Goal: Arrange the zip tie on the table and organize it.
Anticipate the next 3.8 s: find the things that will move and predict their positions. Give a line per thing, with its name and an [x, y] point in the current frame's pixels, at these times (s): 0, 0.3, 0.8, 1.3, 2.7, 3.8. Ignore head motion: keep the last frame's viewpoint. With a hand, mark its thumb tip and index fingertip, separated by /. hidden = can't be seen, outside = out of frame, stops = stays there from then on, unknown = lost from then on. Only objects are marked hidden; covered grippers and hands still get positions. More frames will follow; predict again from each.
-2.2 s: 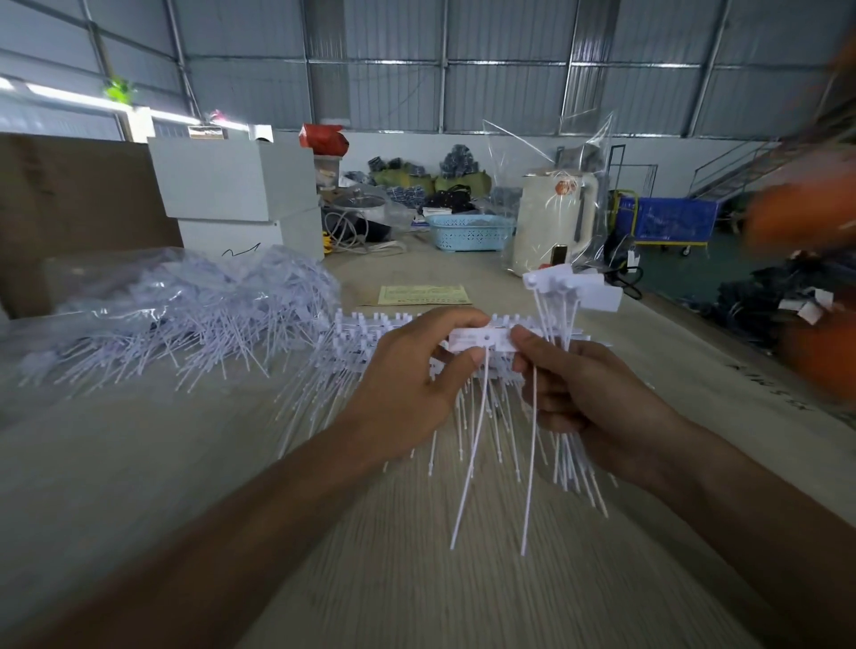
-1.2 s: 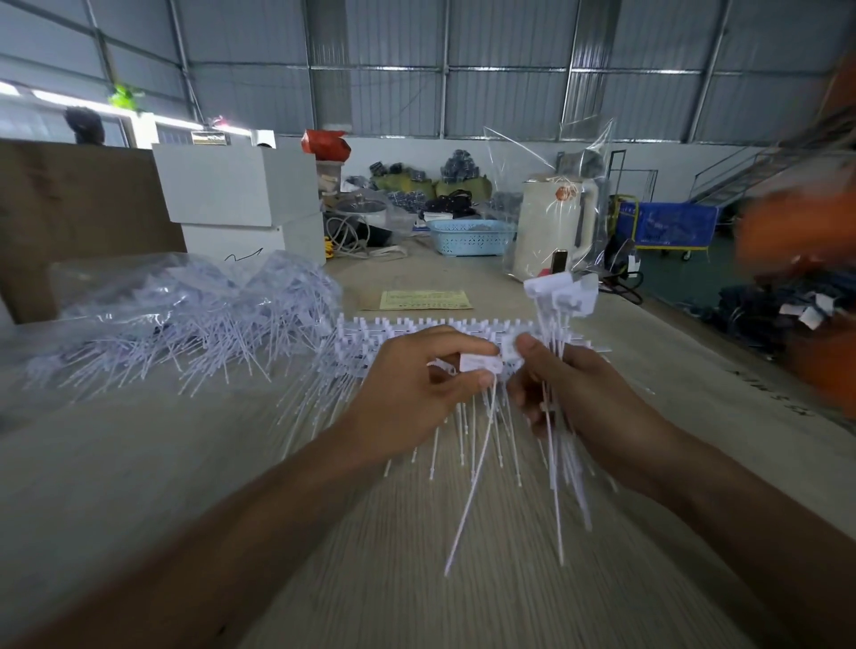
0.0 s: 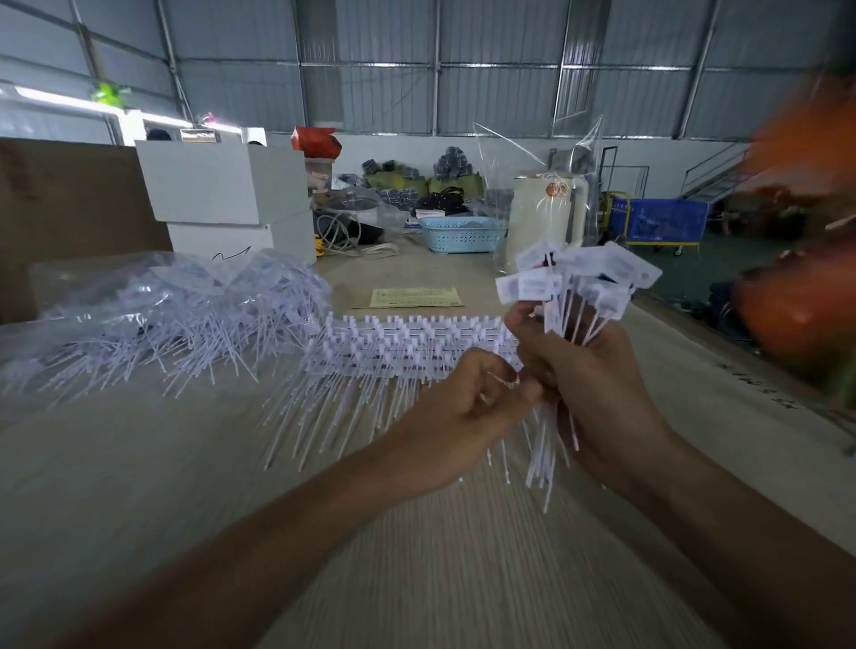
bunch of white zip ties: [568, 321] [563, 342] [549, 354] [522, 373] [119, 354] [180, 337]
left hand: [538, 386]/[519, 388] [570, 448]/[568, 400] [549, 418]/[570, 399] [523, 376]/[553, 366] [130, 363]/[153, 367] [167, 350]/[172, 345]
right hand: [508, 316]/[522, 330] [525, 297]/[501, 322] [536, 279]/[506, 357] [505, 308]/[469, 370] [451, 406]/[442, 400] [249, 381]/[225, 363]

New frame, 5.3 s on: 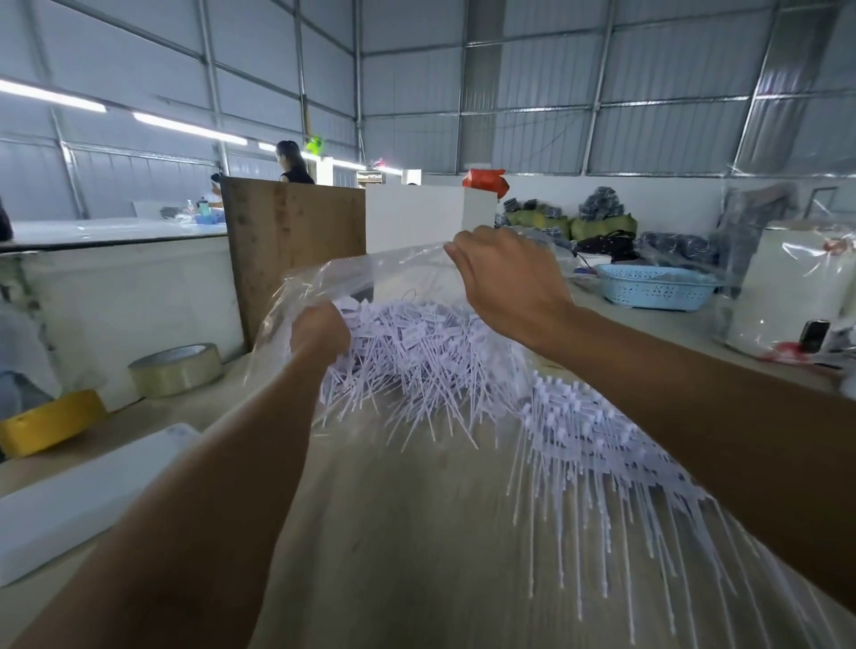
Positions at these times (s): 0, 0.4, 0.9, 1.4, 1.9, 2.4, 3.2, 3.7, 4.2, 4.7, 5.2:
clear plastic bag of zip ties: [399, 341] [382, 346] [372, 353] [390, 361] stops
stack of white zip tie strips: [595, 448] [595, 448] [595, 448] [785, 508] [803, 503] [818, 507] [781, 502] outside outside outside outside
strip of white zip ties: hidden hidden hidden hidden hidden hidden [761, 446] outside outside [823, 317] outside
left hand: [328, 330]/[331, 330] [355, 331]/[341, 318] [397, 341]/[391, 340] [685, 483]/[693, 453] [686, 513]/[696, 489] [662, 412]/[664, 419] [550, 443]/[545, 440] [731, 430]/[754, 410] outside outside outside
right hand: [457, 242]/[470, 268] [437, 264]/[448, 290] [433, 305]/[439, 272] [728, 478]/[696, 439] outside outside outside outside outside outside outside

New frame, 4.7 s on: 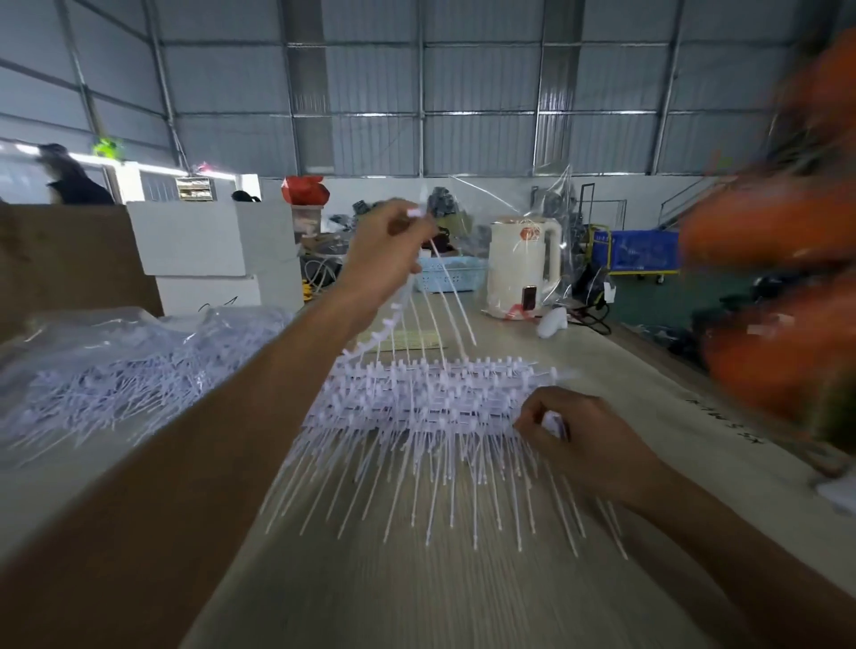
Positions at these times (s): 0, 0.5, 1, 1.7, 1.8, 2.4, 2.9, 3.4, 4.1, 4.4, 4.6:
stack of white zip tie strips: [435, 408] [404, 400] [396, 390] [386, 412] stops
strip of white zip ties: [408, 288] [366, 236] [343, 144] [424, 315] [399, 357] [397, 403] [391, 422] [386, 450] [382, 451] [380, 444] [379, 442]
left hand: [431, 222]/[435, 220] [360, 138]/[385, 128] [319, 71]/[332, 27] [241, 331]/[238, 318] [248, 353]/[257, 341] [272, 351]/[279, 319] [531, 399]/[528, 376] [513, 407]/[518, 432] [518, 405]/[513, 396] [526, 410]/[523, 401] [527, 410]/[516, 384]
right hand: [521, 419]/[526, 433] [533, 398]/[529, 407] [513, 416]/[509, 425] [608, 310]/[533, 324] [611, 316]/[522, 340] [544, 376]/[532, 377] [547, 372]/[529, 398] [537, 397]/[540, 419] [537, 390]/[533, 388] [556, 386]/[538, 398] [534, 377]/[504, 388]

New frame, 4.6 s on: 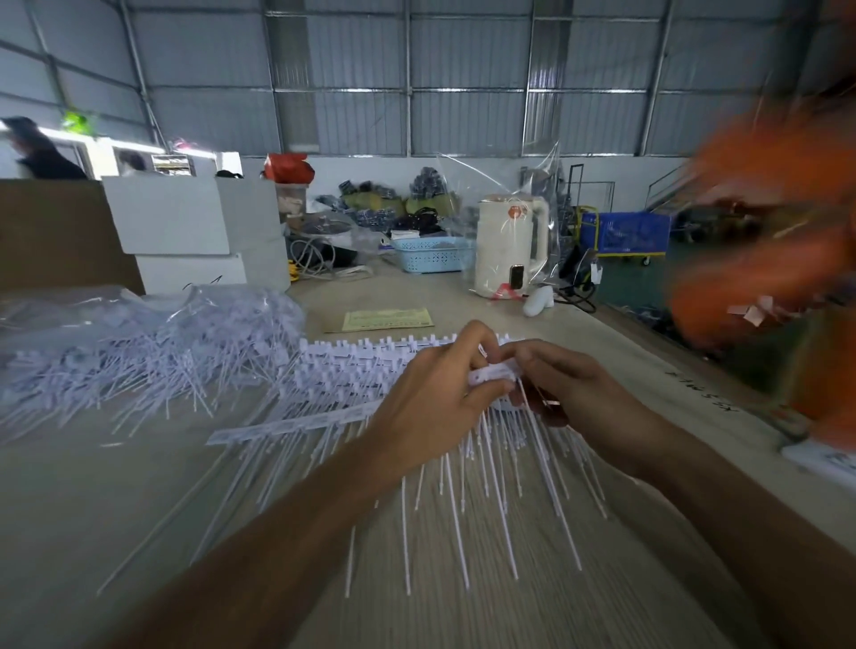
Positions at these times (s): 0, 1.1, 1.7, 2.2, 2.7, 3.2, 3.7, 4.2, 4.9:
strip of white zip ties: [368, 412] [354, 417] [347, 435] [332, 400] [341, 414] [331, 413] [321, 413] [328, 417] [346, 415]
small bunch of white zip ties: hidden [517, 347] [541, 355] [542, 350] [534, 363] [527, 361] [592, 336] [548, 349] [533, 363]
left hand: [512, 379]/[502, 355] [482, 377]/[482, 358] [478, 382]/[477, 362] [468, 378]/[463, 354] [472, 374]/[463, 392] [472, 368]/[476, 372] [479, 377]/[475, 367] [469, 379]/[470, 353] [463, 384]/[465, 383]
right hand: [519, 347]/[490, 359] [525, 350]/[505, 335] [490, 362]/[507, 409] [494, 360]/[485, 400] [507, 358]/[506, 402] [506, 351]/[516, 395] [572, 323]/[562, 371] [499, 351]/[493, 396] [512, 369]/[516, 407]

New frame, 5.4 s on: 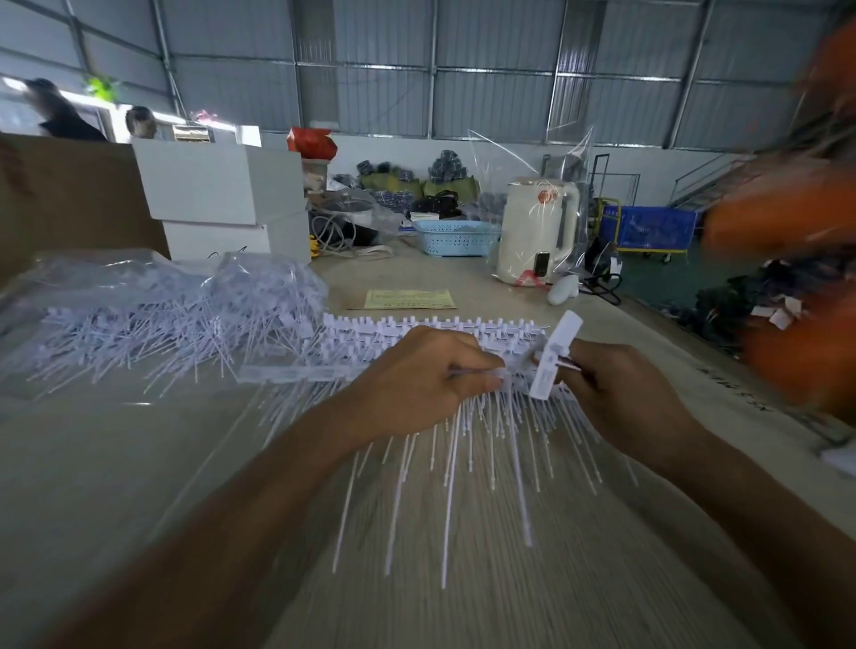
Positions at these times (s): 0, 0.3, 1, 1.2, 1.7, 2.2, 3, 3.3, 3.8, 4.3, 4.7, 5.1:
strip of white zip ties: [368, 375] [404, 406] [365, 402] [412, 367] [379, 350] [407, 366] [418, 377] [425, 349] [438, 354] [438, 347] [438, 351] [445, 352]
small bunch of white zip ties: [556, 357] [556, 385] [636, 321] [601, 324] [560, 332] [585, 329] [567, 362] [612, 328] [572, 320] [583, 317] [575, 359] [573, 347]
left hand: [497, 377]/[501, 372] [481, 398]/[496, 383] [449, 374]/[465, 373] [460, 365]/[479, 346] [500, 350]/[520, 308] [496, 349]/[494, 316] [484, 352]/[490, 371] [474, 352]/[476, 329] [515, 359]/[512, 328] [486, 341]/[484, 332] [485, 346]/[488, 350] [491, 375]/[490, 354]
right hand: [553, 358]/[552, 374] [555, 381]/[531, 377] [607, 329]/[590, 346] [555, 329]/[543, 341] [511, 349]/[496, 393] [542, 318]/[528, 374] [533, 356]/[550, 404] [575, 316]/[550, 358] [522, 336]/[527, 382] [543, 322]/[523, 373] [549, 347]/[537, 379] [555, 356]/[554, 387]

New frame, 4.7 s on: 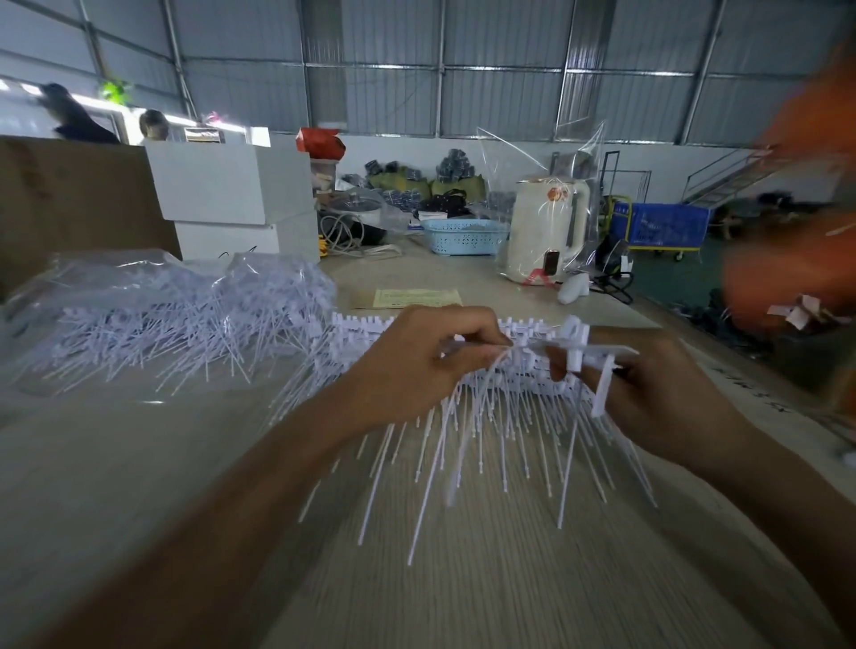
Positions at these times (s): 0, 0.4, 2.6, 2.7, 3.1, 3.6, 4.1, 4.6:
strip of white zip ties: [448, 351] [455, 351] [462, 377] [465, 371] [452, 353] [447, 339] [426, 338] [494, 339]
small bunch of white zip ties: [588, 359] [587, 346] [593, 397] [592, 395] [576, 392] [555, 392] [731, 292] [601, 315]
left hand: [496, 345]/[499, 350] [502, 375]/[501, 354] [500, 355]/[515, 361] [505, 357]/[523, 352] [497, 372]/[518, 347] [469, 369]/[510, 348] [469, 364]/[494, 343] [530, 350]/[515, 318]
right hand: [562, 346]/[549, 378] [568, 355]/[566, 387] [591, 397]/[576, 427] [586, 395]/[544, 417] [580, 386]/[589, 400] [546, 400]/[552, 434] [667, 286]/[649, 337] [550, 337]/[525, 379]

